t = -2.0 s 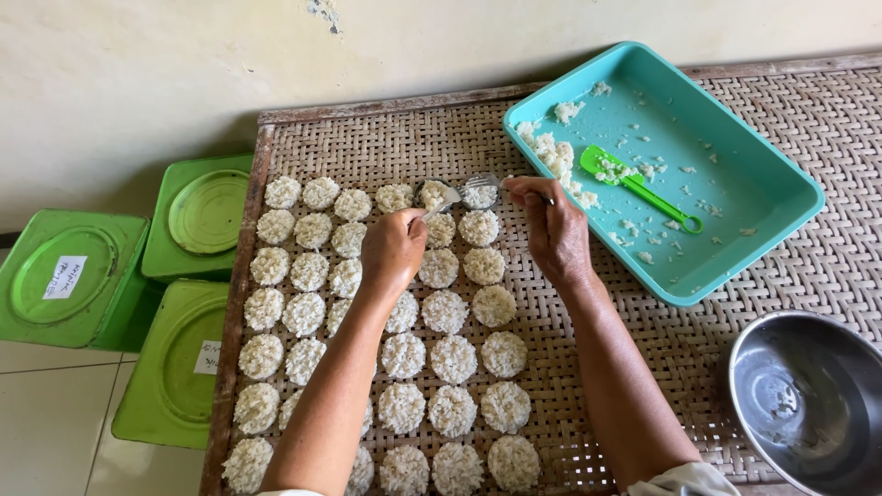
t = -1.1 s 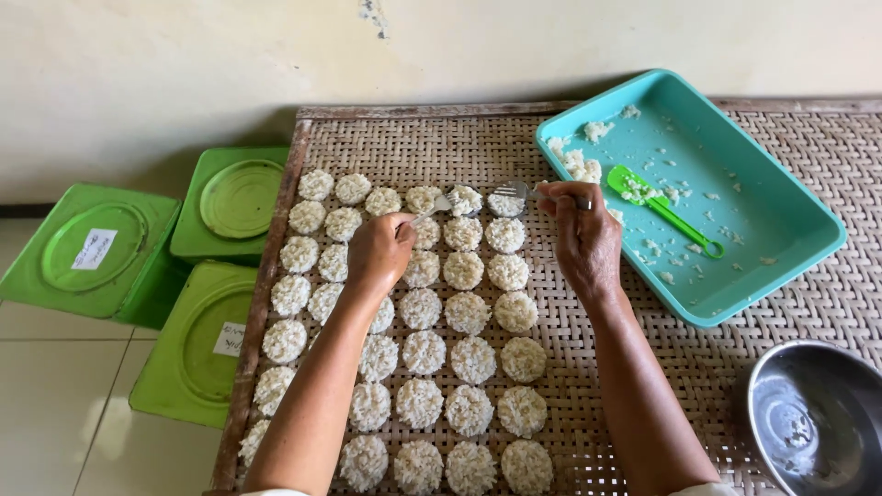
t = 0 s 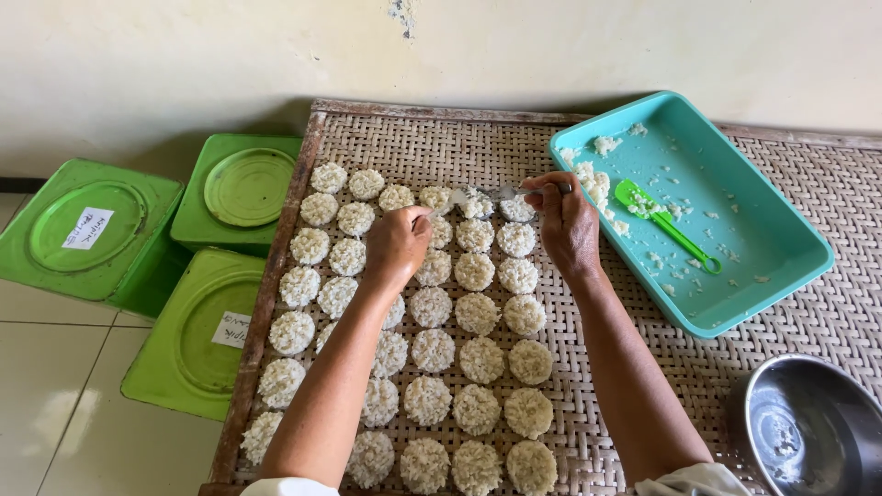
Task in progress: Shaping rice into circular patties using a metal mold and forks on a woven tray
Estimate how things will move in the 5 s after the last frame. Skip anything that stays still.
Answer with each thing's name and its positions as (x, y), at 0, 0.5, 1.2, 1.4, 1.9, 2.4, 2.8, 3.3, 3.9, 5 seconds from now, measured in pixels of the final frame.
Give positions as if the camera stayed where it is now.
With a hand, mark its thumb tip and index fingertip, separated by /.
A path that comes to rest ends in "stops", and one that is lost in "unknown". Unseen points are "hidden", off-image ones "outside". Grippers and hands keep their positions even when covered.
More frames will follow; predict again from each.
metal fork: (521, 190) (512, 184) (518, 177) (518, 178) (520, 178) (502, 181) (510, 178) (499, 180) (519, 175) (511, 185)
right hand: (550, 181)/(535, 183) (536, 177)/(524, 178) (543, 169)/(529, 171) (545, 168)/(533, 171) (547, 170)/(533, 170) (531, 169)/(519, 170) (537, 165)/(525, 169) (525, 167)/(514, 171) (544, 164)/(530, 167) (531, 172)/(518, 176)

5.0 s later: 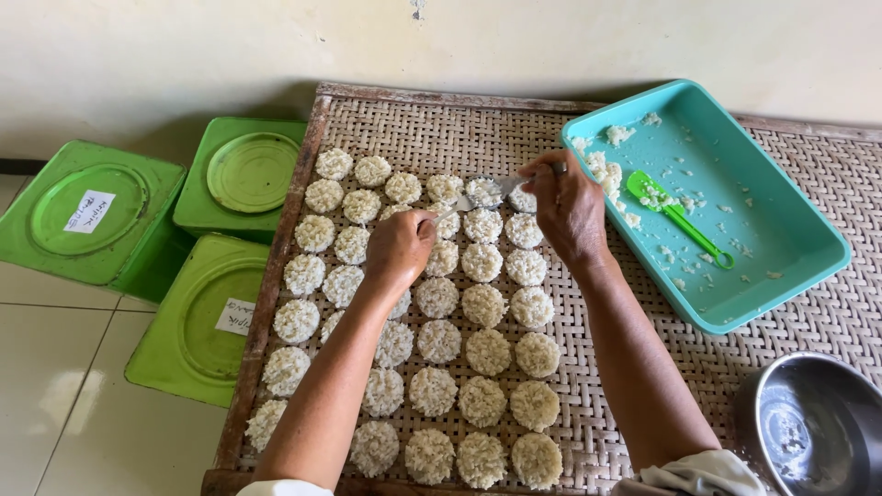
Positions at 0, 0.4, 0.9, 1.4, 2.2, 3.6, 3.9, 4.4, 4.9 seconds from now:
metal fork: (440, 214) (435, 206) (438, 209) (446, 210) (460, 212) (449, 217) (446, 212) (439, 208) (437, 213)
metal fork: (522, 179) (516, 179) (504, 179) (536, 182) (520, 180) (540, 176) (537, 172) (529, 173) (514, 181)
right hand: (543, 166)/(530, 170) (539, 166)/(527, 169) (526, 167)/(515, 171) (554, 165)/(544, 171) (547, 161)/(534, 166) (568, 161)/(554, 164) (561, 163)/(547, 166) (554, 164)/(539, 165) (541, 170)/(529, 170)

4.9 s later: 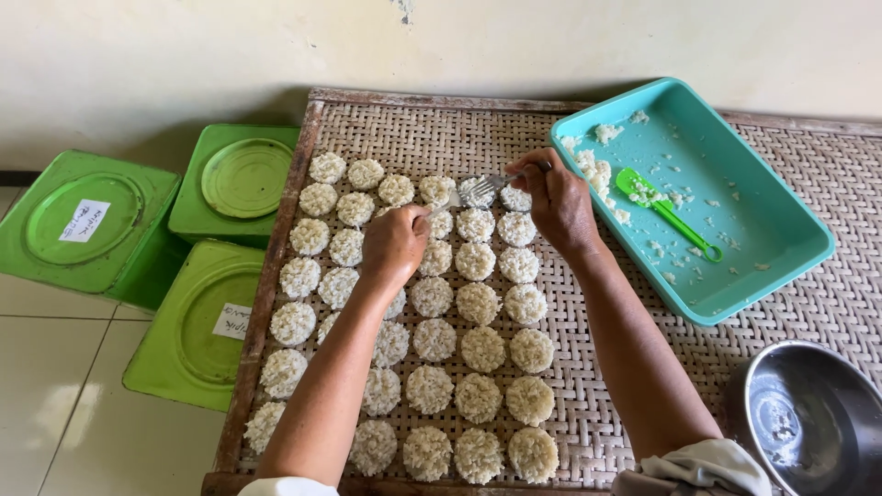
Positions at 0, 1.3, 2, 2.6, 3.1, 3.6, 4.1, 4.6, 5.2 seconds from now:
metal fork: (433, 211) (486, 207) (521, 207) (488, 205) (443, 192) (443, 205) (445, 207) (442, 218) (452, 208)
metal fork: (507, 178) (659, 157) (676, 180) (686, 174) (579, 164) (535, 170) (529, 174) (534, 181) (523, 176)
left hand: (425, 225)/(433, 219) (473, 223)/(481, 214) (504, 219)/(508, 213) (473, 217)/(479, 210) (431, 211)/(437, 203) (431, 216)/(435, 207) (434, 222)/(440, 214) (431, 234)/(436, 225) (439, 222)/(444, 215)
right hand: (534, 166)/(522, 167) (701, 141)/(680, 143) (716, 172)/(704, 169) (731, 174)/(728, 170) (625, 152)/(616, 150) (569, 162)/(552, 162) (574, 162)/(557, 162) (571, 167)/(554, 169) (552, 166)/(540, 166)

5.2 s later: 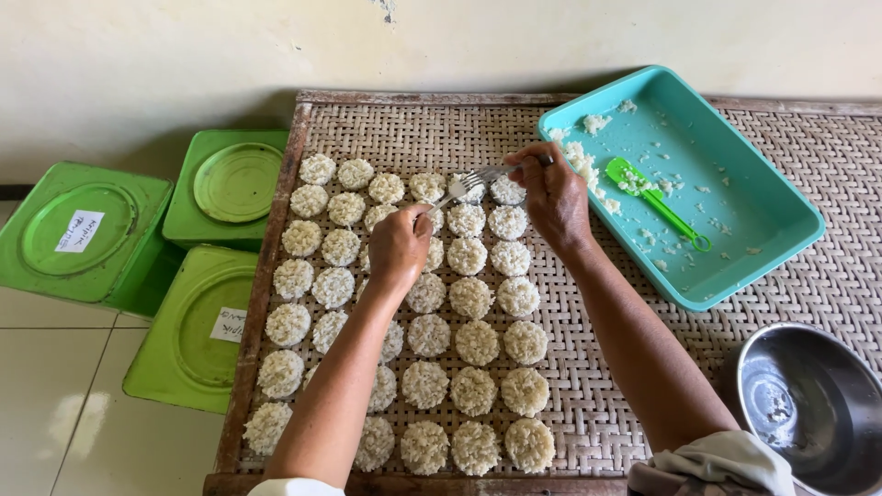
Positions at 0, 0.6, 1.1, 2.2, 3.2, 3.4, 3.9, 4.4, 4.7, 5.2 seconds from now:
metal fork: (436, 205) (416, 209) (423, 211) (411, 203) (432, 199) (435, 197) (418, 198) (410, 205) (419, 213) (432, 204)
metal fork: (503, 169) (502, 170) (496, 175) (491, 170) (513, 153) (501, 165) (511, 156) (514, 167) (503, 184) (619, 132)
left hand: (423, 219)/(429, 213) (407, 226)/(413, 217) (412, 225)/(418, 218) (399, 218)/(407, 209) (423, 214)/(428, 206) (425, 213)/(431, 206) (409, 213)/(415, 206) (403, 222)/(408, 214) (410, 231)/(416, 222) (418, 224)/(425, 213)
right hand: (532, 158)/(520, 159) (534, 158)/(520, 160) (524, 161)/(513, 163) (518, 153)/(505, 157) (541, 139)/(528, 141) (532, 148)/(520, 151) (536, 146)/(524, 148) (546, 157)/(534, 160) (531, 170)/(517, 172) (648, 121)/(627, 124)

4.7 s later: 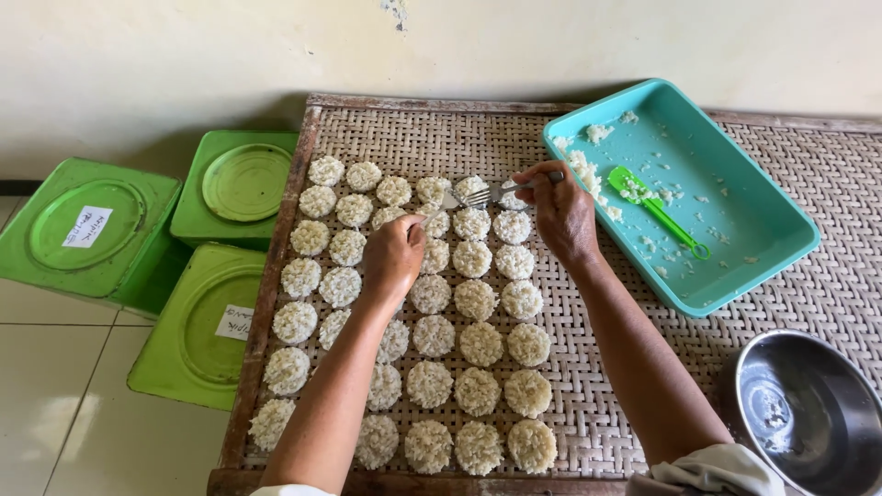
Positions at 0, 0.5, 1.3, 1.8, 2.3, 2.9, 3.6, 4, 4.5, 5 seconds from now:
metal fork: (429, 215) (441, 206) (456, 201) (457, 198) (485, 199) (481, 199) (485, 202) stops
metal fork: (511, 189) (626, 140) (619, 130) (636, 148) (571, 171) (576, 181) (571, 172) (580, 184) (565, 188) (563, 178)
left hand: (419, 232)/(425, 224) (428, 225)/(434, 215) (440, 217)/(438, 203) (440, 213)/(446, 204) (472, 210)/(474, 204) (472, 212)/(474, 205) (473, 213)/(477, 207) (470, 218)/(475, 211) (462, 217)/(466, 210) (469, 219)/(473, 213)
right hand: (540, 175)/(526, 177) (654, 130)/(633, 133) (649, 113)/(639, 116) (684, 142)/(678, 139) (595, 160)/(581, 162) (613, 175)/(599, 175) (609, 163)/(593, 164) (616, 176)/(601, 175) (594, 181)/(581, 182) (587, 168)/(575, 169)

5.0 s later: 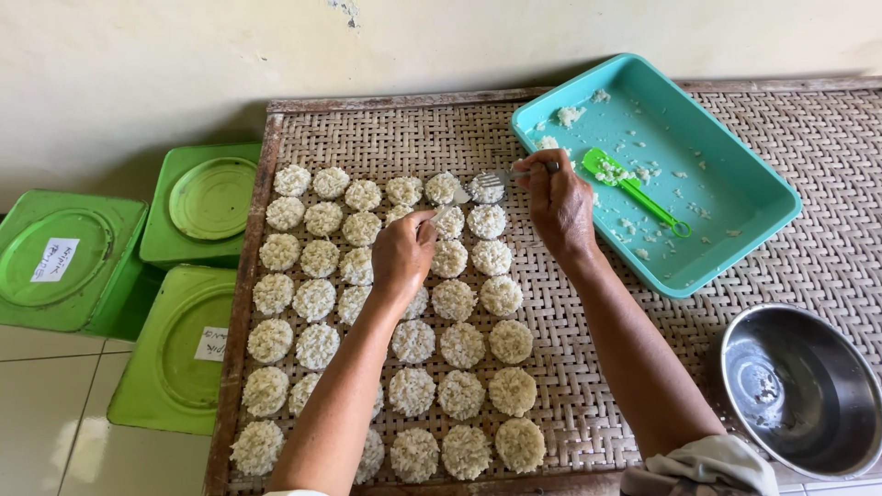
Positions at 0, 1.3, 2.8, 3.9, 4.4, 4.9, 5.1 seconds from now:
metal fork: (440, 211) (427, 213) (435, 203) (428, 202) (406, 204) (399, 163) (320, 177)
metal fork: (517, 175) (511, 182) (511, 169) (488, 161) (499, 164) (363, 197) (298, 219)
left hand: (427, 225)/(432, 217) (415, 229)/(420, 221) (426, 218)/(432, 211) (416, 218)/(423, 209) (396, 219)/(404, 212) (364, 192)/(384, 197) (298, 207)/(319, 204)
right hand: (540, 163)/(528, 165) (529, 175)/(518, 177) (535, 159)/(525, 161) (505, 150)/(497, 155) (511, 156)/(500, 160) (399, 239)/(363, 235) (443, 167)/(409, 152)

